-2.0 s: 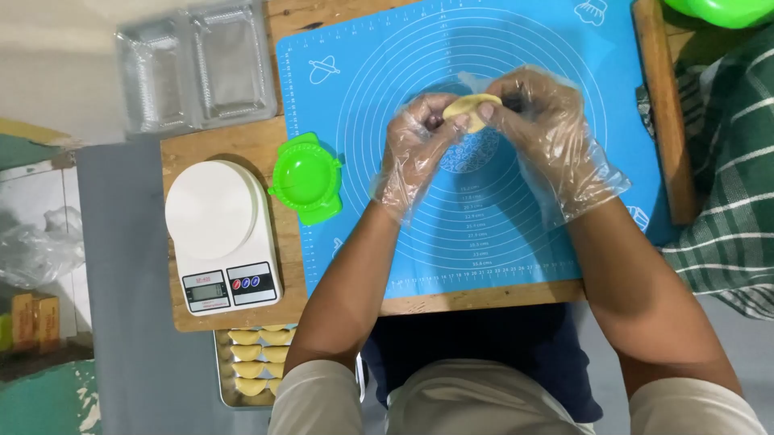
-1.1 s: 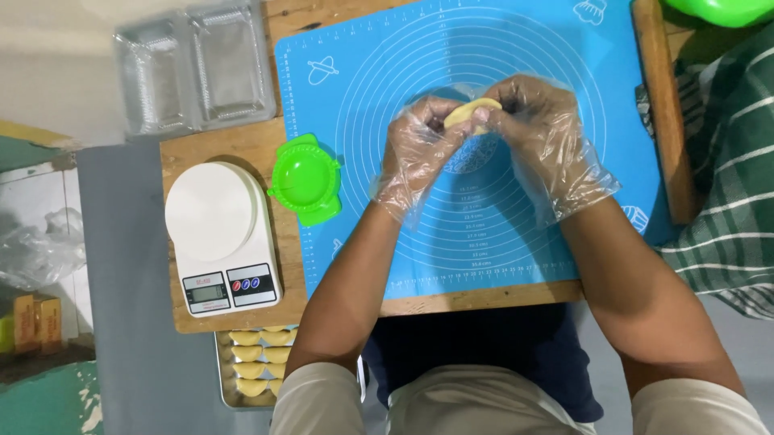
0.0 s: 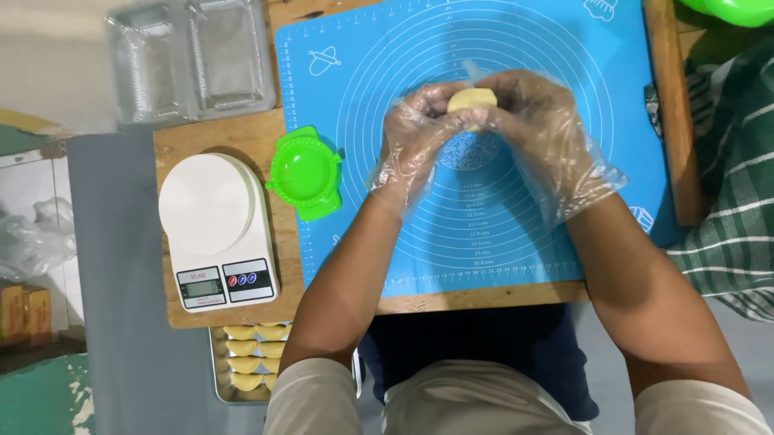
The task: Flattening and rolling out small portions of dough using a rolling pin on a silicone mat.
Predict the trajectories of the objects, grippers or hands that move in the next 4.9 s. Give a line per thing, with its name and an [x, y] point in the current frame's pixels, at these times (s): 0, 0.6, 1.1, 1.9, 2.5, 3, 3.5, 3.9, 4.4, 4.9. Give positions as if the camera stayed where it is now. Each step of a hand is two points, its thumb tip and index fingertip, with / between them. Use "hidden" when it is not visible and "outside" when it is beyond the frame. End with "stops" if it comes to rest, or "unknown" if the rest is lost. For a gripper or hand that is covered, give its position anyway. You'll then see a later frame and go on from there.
left hand: [480, 113]/[471, 87] [482, 111]/[471, 99] [472, 112]/[474, 94] [451, 102]/[456, 96] [482, 114]/[482, 88] [467, 109]/[469, 102] [466, 112]/[470, 90] [465, 110]/[468, 90] [464, 113]/[458, 103] [461, 108]/[458, 94]
right hand: [467, 114]/[472, 94] [469, 107]/[487, 95] [480, 103]/[487, 94] [478, 110]/[489, 98] [482, 108]/[490, 104] [486, 102]/[485, 94] [488, 102]/[493, 87] stops

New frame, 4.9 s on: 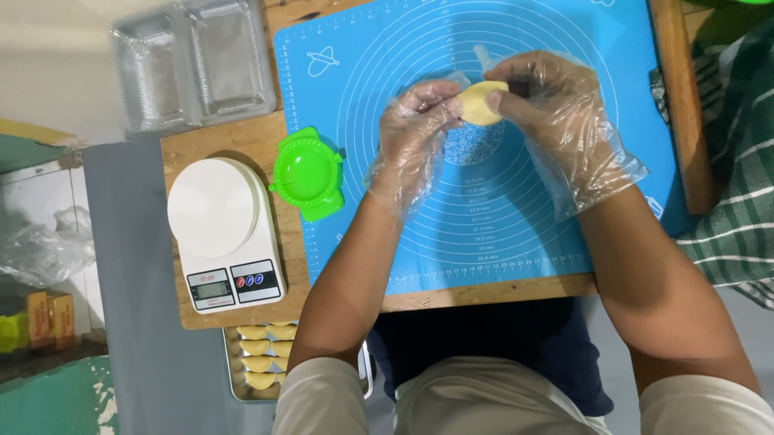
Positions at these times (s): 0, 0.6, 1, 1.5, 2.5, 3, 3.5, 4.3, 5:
left hand: [459, 103]/[456, 89] [448, 88]/[451, 69] [466, 107]/[464, 87] [456, 105]/[458, 103] [469, 102]/[471, 89] [484, 114]/[472, 91] [476, 110]/[464, 79] [473, 109]/[465, 83] [469, 104]/[462, 69]
right hand: [486, 95]/[488, 80] [491, 84]/[499, 72] [489, 89]/[492, 78] [482, 100]/[487, 88] [480, 96]/[489, 83] [480, 103]/[487, 99] [472, 107]/[477, 95] [472, 100]/[483, 81] [478, 104]/[483, 86]

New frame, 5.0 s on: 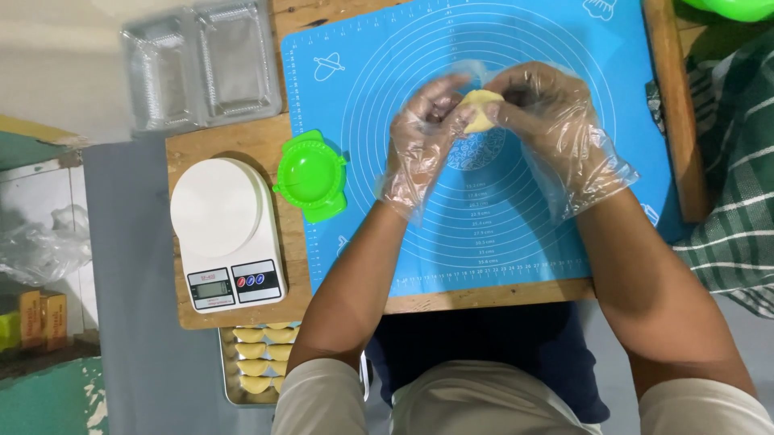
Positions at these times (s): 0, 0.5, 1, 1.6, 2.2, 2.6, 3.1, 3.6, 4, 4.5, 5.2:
left hand: [473, 110]/[466, 76] [461, 105]/[459, 96] [455, 104]/[462, 95] [467, 111]/[469, 106] [457, 106]/[460, 98] [472, 111]/[472, 97] [469, 111]/[463, 101] [477, 109]/[466, 82] [476, 113]/[474, 104] [472, 106]/[469, 74] [459, 117]/[458, 117]
right hand: [482, 110]/[487, 93] [477, 106]/[493, 81] [476, 112]/[485, 92] [496, 89]/[494, 77] [482, 107]/[489, 100] [471, 111]/[486, 92] [468, 115]/[481, 89] [476, 106]/[490, 96] [481, 105]/[486, 93] [476, 116]/[485, 108] [476, 122]/[480, 103]

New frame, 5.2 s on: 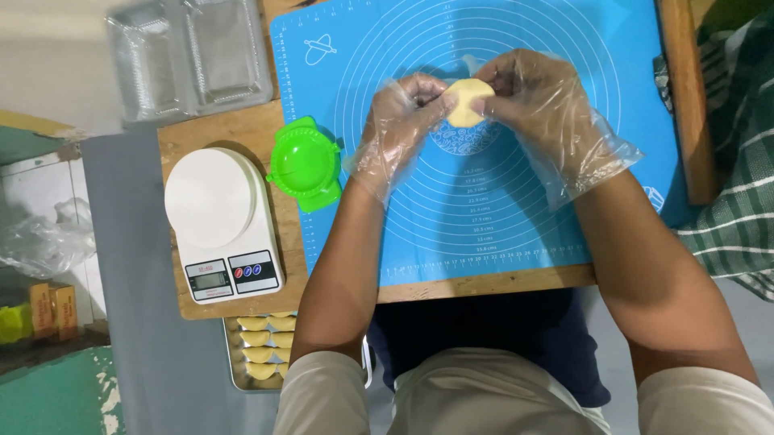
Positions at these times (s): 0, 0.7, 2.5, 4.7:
small piece of yellow dough: [468, 103] [464, 120] stops
wooden rolling pin: [687, 88] [687, 88] [687, 88] [480, 107]
left hand: [455, 98]/[454, 98] [415, 64]/[415, 69] [349, 52]/[364, 43] [423, 97]/[406, 58]
right hand: [473, 103]/[477, 83] [459, 89]/[478, 14] [398, 117]/[398, 49] unknown

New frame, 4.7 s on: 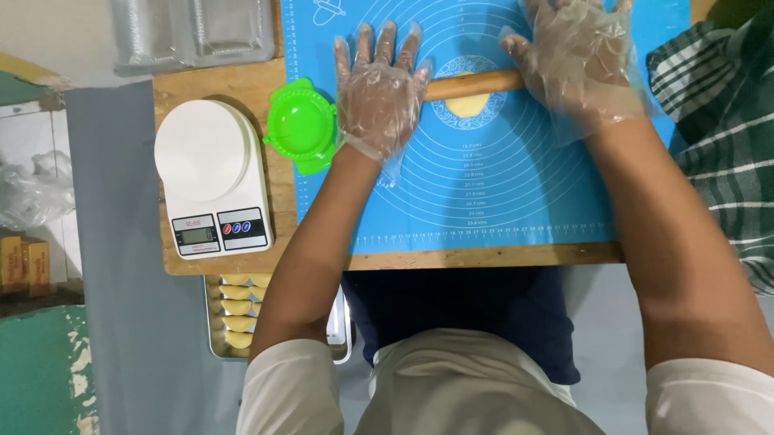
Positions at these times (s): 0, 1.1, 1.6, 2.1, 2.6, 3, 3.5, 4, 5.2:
wooden rolling pin: [484, 82] [486, 123] [487, 92] [485, 56] [491, 57] [489, 80] [492, 106] [491, 126] [489, 71]
left hand: [428, 67]/[415, 26] [423, 134]/[422, 104] [446, 88]/[427, 42] [436, 10]/[415, 5] [445, 72]/[445, 30] [425, 89]/[424, 52] [427, 129]/[427, 87] [438, 158]/[431, 115] [439, 20]/[422, 12]

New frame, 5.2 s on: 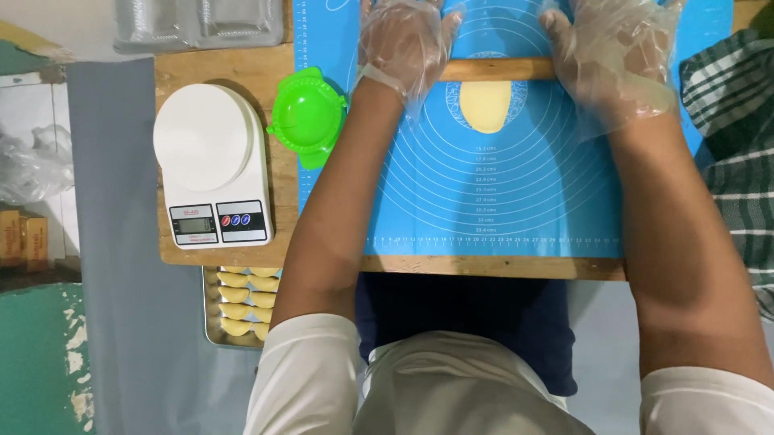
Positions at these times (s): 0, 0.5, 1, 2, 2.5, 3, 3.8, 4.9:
wooden rolling pin: [505, 69] [507, 88] [505, 111] [505, 73] [505, 53] [504, 59] [509, 88] [499, 121]
left hand: [456, 11]/[438, 2] [468, 61]/[461, 7] [464, 110]/[455, 57] [457, 17]/outside outside/[434, 10] outside [471, 71]/[454, 19] [456, 136]/[435, 79]

